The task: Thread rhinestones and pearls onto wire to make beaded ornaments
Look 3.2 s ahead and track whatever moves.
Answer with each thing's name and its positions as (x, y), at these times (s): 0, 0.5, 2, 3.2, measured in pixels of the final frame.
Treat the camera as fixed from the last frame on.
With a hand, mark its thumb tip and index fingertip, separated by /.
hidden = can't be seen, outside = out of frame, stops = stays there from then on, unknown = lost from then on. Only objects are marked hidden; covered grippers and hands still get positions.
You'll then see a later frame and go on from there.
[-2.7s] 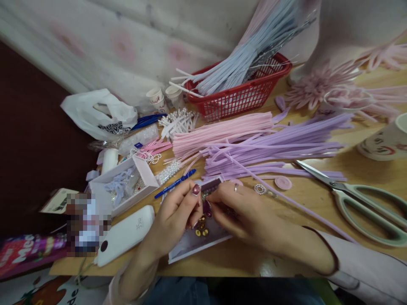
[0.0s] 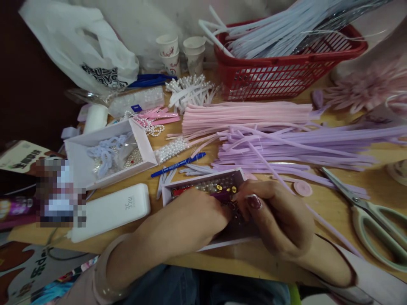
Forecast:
thin beading wire: (234, 198) (232, 198) (227, 191) (227, 193)
left hand: (222, 217)/(225, 228) (218, 178)/(211, 206) (228, 181)/(216, 208) (230, 182)/(216, 210)
right hand: (245, 200)/(237, 205) (240, 201)/(227, 207) (235, 202)/(232, 220) (237, 202)/(233, 217)

